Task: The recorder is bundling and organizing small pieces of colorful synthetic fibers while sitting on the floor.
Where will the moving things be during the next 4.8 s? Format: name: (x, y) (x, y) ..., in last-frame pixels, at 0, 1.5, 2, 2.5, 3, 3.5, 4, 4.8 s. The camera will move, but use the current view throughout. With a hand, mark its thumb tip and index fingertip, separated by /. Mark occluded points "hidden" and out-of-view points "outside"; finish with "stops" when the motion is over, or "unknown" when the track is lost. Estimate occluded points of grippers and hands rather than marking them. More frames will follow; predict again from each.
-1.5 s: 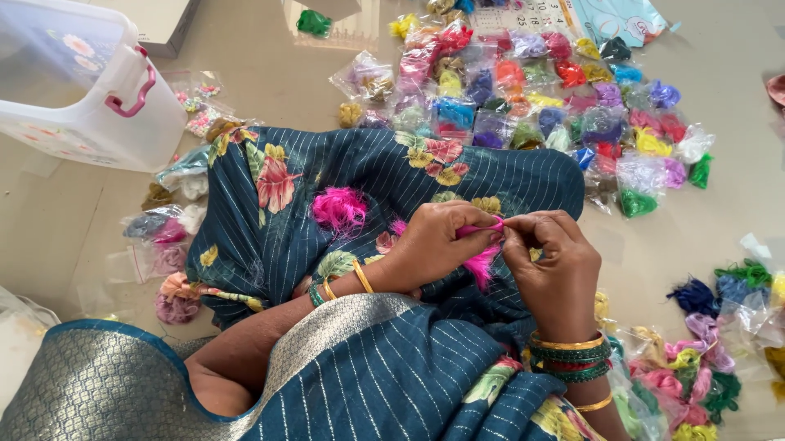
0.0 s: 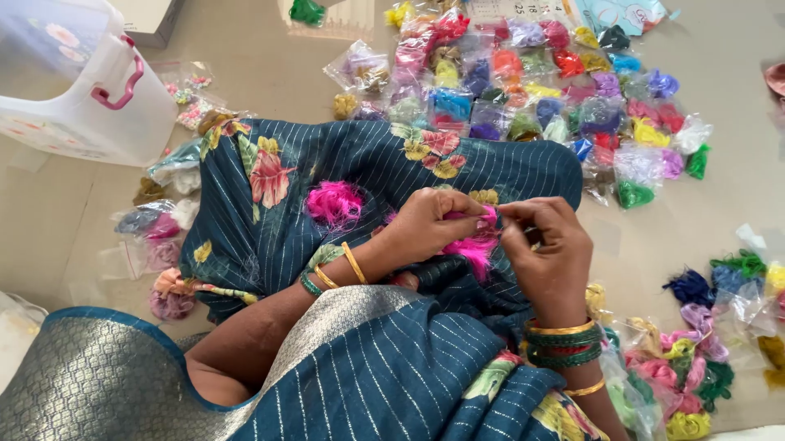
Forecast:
bright pink fiber skein: (478, 241) (443, 233) (482, 241) (537, 228) (488, 230) (529, 221) (476, 233) (472, 225)
left hand: (478, 226)/(482, 214) (446, 206)/(447, 200) (475, 245)/(489, 237) (476, 222)/(490, 224) (479, 214)/(484, 220) (474, 230)/(486, 226) (482, 219)/(485, 220) (469, 200)/(477, 201)
right hand: (509, 219)/(505, 207) (484, 266)/(477, 267) (477, 247)/(473, 199) (611, 236)/(592, 215) (485, 250)/(481, 196) (591, 206)/(596, 182) (493, 237)/(501, 217) (498, 238)/(509, 219)

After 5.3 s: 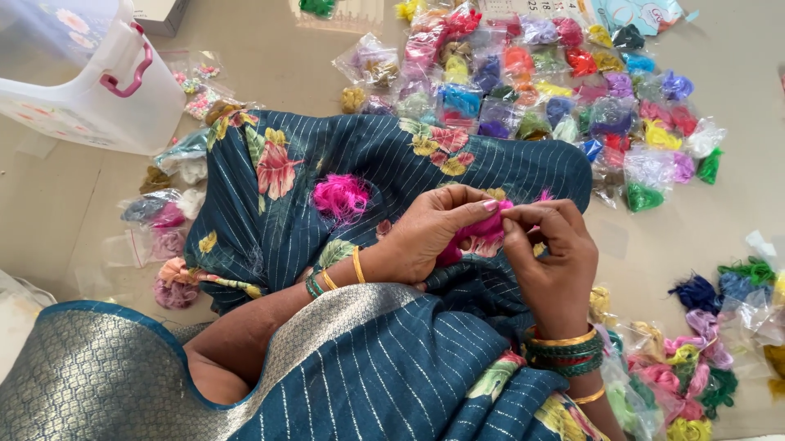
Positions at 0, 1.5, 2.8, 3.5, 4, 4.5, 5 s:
bright pink fiber skein: (486, 225) (489, 218) (514, 240) (495, 238) (504, 240) (533, 230) (492, 238)
left hand: (486, 203)/(494, 202) (491, 224)/(485, 216) (499, 235)/(508, 233) (493, 226)/(505, 216) (503, 251)/(514, 236) (476, 215)/(481, 206) (485, 232)/(495, 228)
right hand: (510, 225)/(506, 215) (514, 226)/(510, 220) (530, 232)/(522, 223) (478, 236)/(469, 226) (522, 257)/(511, 184) (594, 256)/(599, 242) (535, 212)/(493, 195)

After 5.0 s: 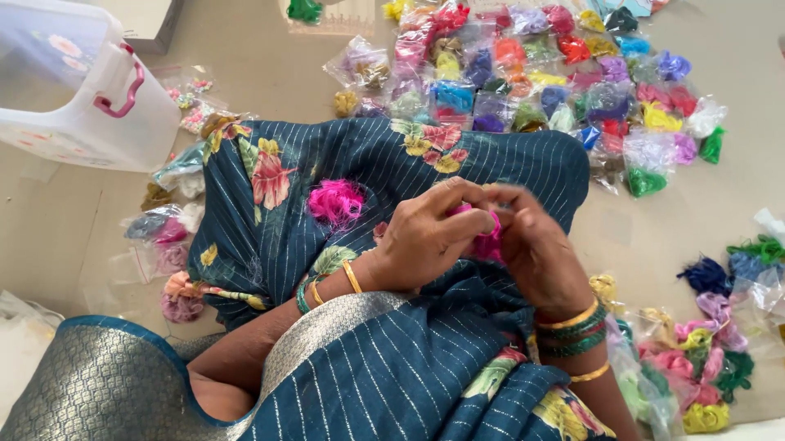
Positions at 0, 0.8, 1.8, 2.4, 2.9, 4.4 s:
bright pink fiber skein: (487, 235) (500, 258) (504, 254) (493, 239) (491, 240) (495, 235)
left hand: (479, 230)/(488, 225) (500, 251)/(499, 245) (506, 260)/(517, 243) (496, 235)/(498, 214) (490, 240)/(495, 220) (495, 226)/(507, 221)
right hand: (528, 206)/(486, 192) (518, 254)/(508, 252) (518, 233)/(499, 224) (528, 228)/(523, 221) (510, 230)/(510, 222) (522, 273)/(480, 265)

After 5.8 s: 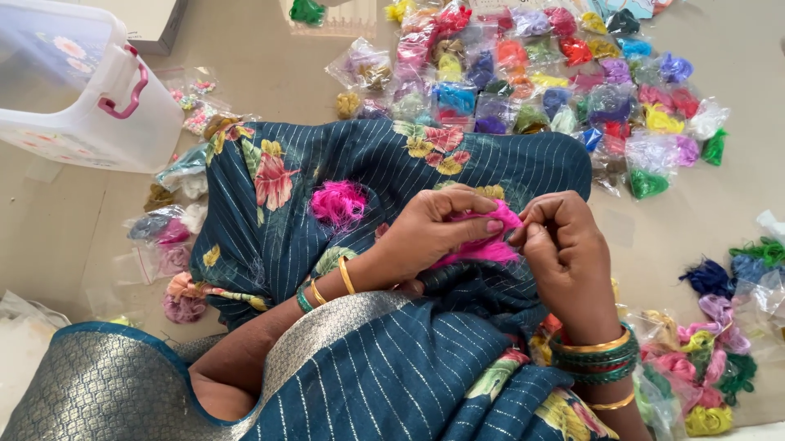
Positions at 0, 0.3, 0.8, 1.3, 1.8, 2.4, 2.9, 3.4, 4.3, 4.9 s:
bright pink fiber skein: (491, 236) (486, 230) (486, 226) (484, 231) (484, 232) (481, 230) (471, 242) (476, 229) (575, 215) (490, 237)
left hand: (492, 227)/(499, 212) (486, 216)/(493, 210) (484, 205)/(493, 205) (492, 221)/(498, 218) (485, 220)/(488, 211) (482, 217)/(485, 208) (487, 207)/(488, 217) (475, 200)/(486, 205) (465, 227)/(475, 210) (488, 213)/(496, 196)
right hand: (533, 226)/(531, 224) (548, 231)/(542, 226) (514, 224)/(528, 220) (505, 221)/(510, 214) (519, 228)/(515, 224) (502, 224)/(512, 211) (492, 221)/(498, 210) (521, 226)/(510, 225) (669, 231)/(683, 215) (474, 263)/(495, 167)

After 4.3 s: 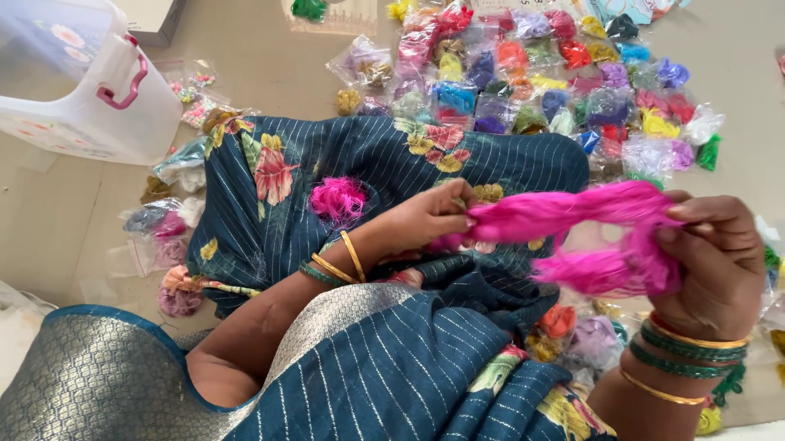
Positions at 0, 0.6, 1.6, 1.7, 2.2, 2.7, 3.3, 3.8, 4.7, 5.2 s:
bright pink fiber skein: (577, 214) (493, 235) (495, 226) (481, 222) (503, 221) (476, 200) (445, 208) (483, 223) (475, 225) (483, 198)
left hand: (466, 225)/(476, 209) (491, 211)/(498, 195) (491, 227)/(484, 205) (490, 228)/(486, 210) (464, 200)/(472, 181) (464, 186)/(463, 178) (484, 223)/(516, 226) (452, 179)/(478, 190) (452, 190)/(473, 166) (432, 175)/(433, 188)
right hand: (668, 232)/(684, 216) (476, 261)/(498, 166) (489, 247)/(496, 173) (492, 242)/(489, 185) (645, 271)/(669, 243) (490, 224)/(473, 211) (484, 251)/(469, 244) (624, 258)/(640, 239) (579, 254)/(594, 209) (610, 230)/(594, 203)

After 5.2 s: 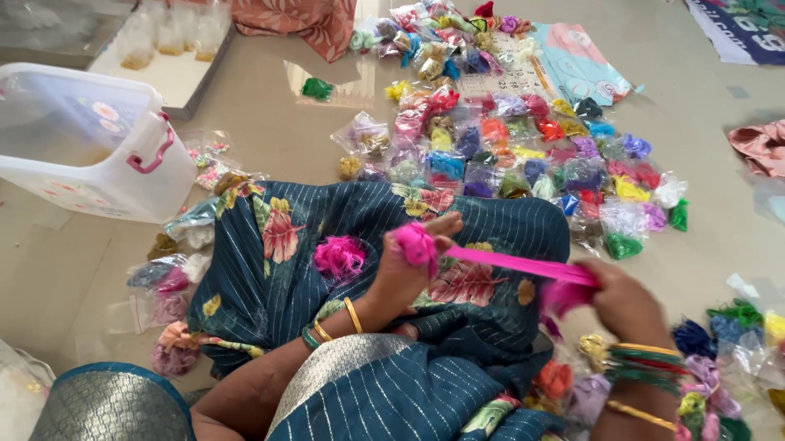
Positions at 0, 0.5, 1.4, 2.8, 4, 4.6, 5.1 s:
bright pink fiber skein: (478, 256) (472, 270) (464, 281) (472, 281) (445, 277) (453, 285) (473, 262)
left hand: (432, 235)/(433, 247) (477, 264)/(493, 234) (482, 280)/(502, 251) (431, 235)/(441, 200) (485, 278)/(498, 249) (474, 287)/(500, 265) (429, 236)/(453, 233)
right hand: (596, 286)/(579, 262) (462, 297)/(483, 218) (455, 304)/(455, 241) (618, 312)/(634, 287) (482, 287)/(471, 261) (486, 307)/(486, 250) (615, 299)/(599, 286)

